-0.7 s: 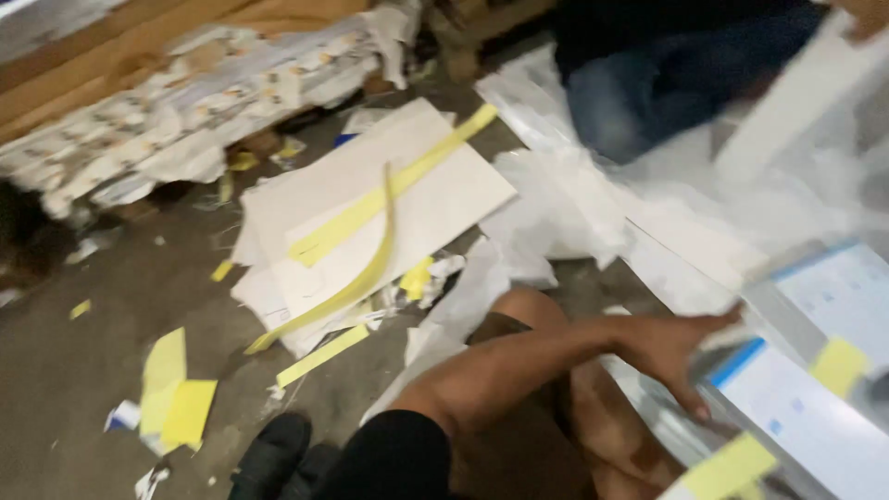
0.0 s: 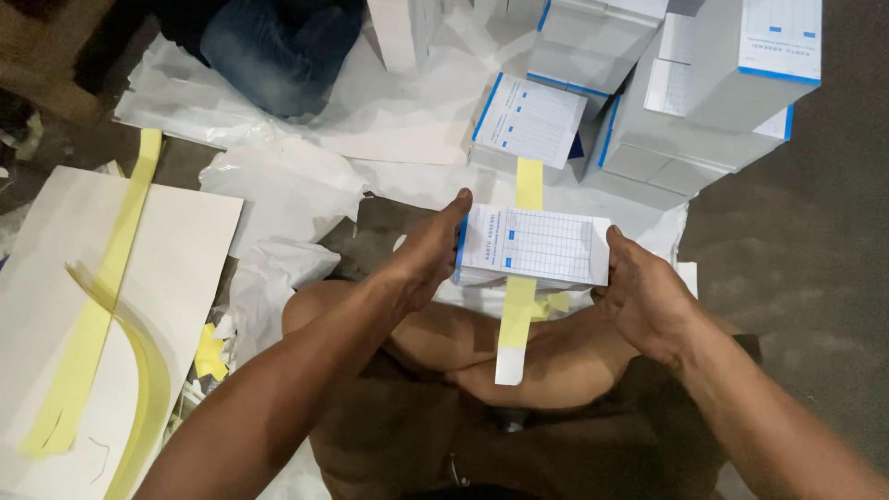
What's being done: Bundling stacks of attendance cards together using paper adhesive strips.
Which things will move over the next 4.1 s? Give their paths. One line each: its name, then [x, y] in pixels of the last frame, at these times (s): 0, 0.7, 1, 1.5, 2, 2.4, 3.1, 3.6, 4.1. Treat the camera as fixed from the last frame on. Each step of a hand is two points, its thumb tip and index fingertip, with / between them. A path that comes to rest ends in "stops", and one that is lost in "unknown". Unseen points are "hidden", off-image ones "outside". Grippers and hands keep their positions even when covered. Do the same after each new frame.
stack of white and blue attendance cards: [535, 247] [528, 248] [530, 249] [528, 245] [534, 245] [526, 251] [511, 246] [520, 253] [526, 246]
left hand: [468, 195]/[492, 221] [462, 283]/[451, 243] [465, 280]/[450, 241] [457, 272]/[453, 245] [475, 280]/[469, 248] [514, 289]/[511, 263] [494, 283]/[502, 268] [508, 287]/[507, 255] [506, 282]/[508, 260]
right hand: [614, 231]/[576, 245] [572, 305]/[576, 280] [572, 298]/[600, 262] [587, 290]/[605, 253] [632, 260]/[654, 220] [529, 189]/[538, 168] [535, 248]/[521, 238] [541, 264]/[516, 246] [563, 313]/[540, 291]

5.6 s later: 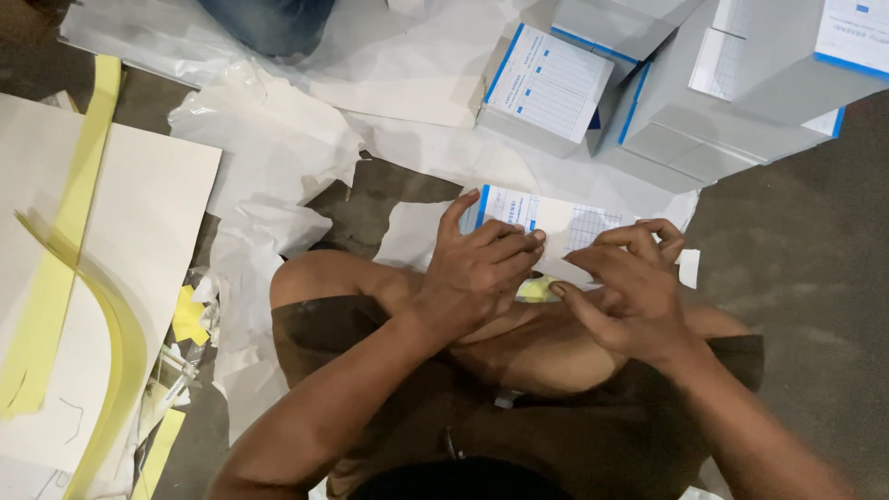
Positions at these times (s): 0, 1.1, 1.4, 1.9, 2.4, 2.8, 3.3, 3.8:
yellow and white paper adhesive strip: [553, 258] [548, 228] [552, 221] [551, 227] [553, 237] [546, 242] [545, 233] [546, 233]
left hand: [524, 269]/[542, 249] [536, 253]/[521, 254] [537, 258]/[530, 249] [540, 259]/[537, 247] [539, 266]/[536, 255] [544, 262]/[543, 203] [464, 145]/[460, 144] [462, 173]/[490, 196]
right hand: [565, 287]/[571, 266] [550, 234]/[564, 204] [551, 233]/[571, 225] [557, 204]/[564, 197] [557, 203]/[565, 194] [557, 208]/[554, 196] [656, 167]/[627, 169] [662, 192]/[600, 199]

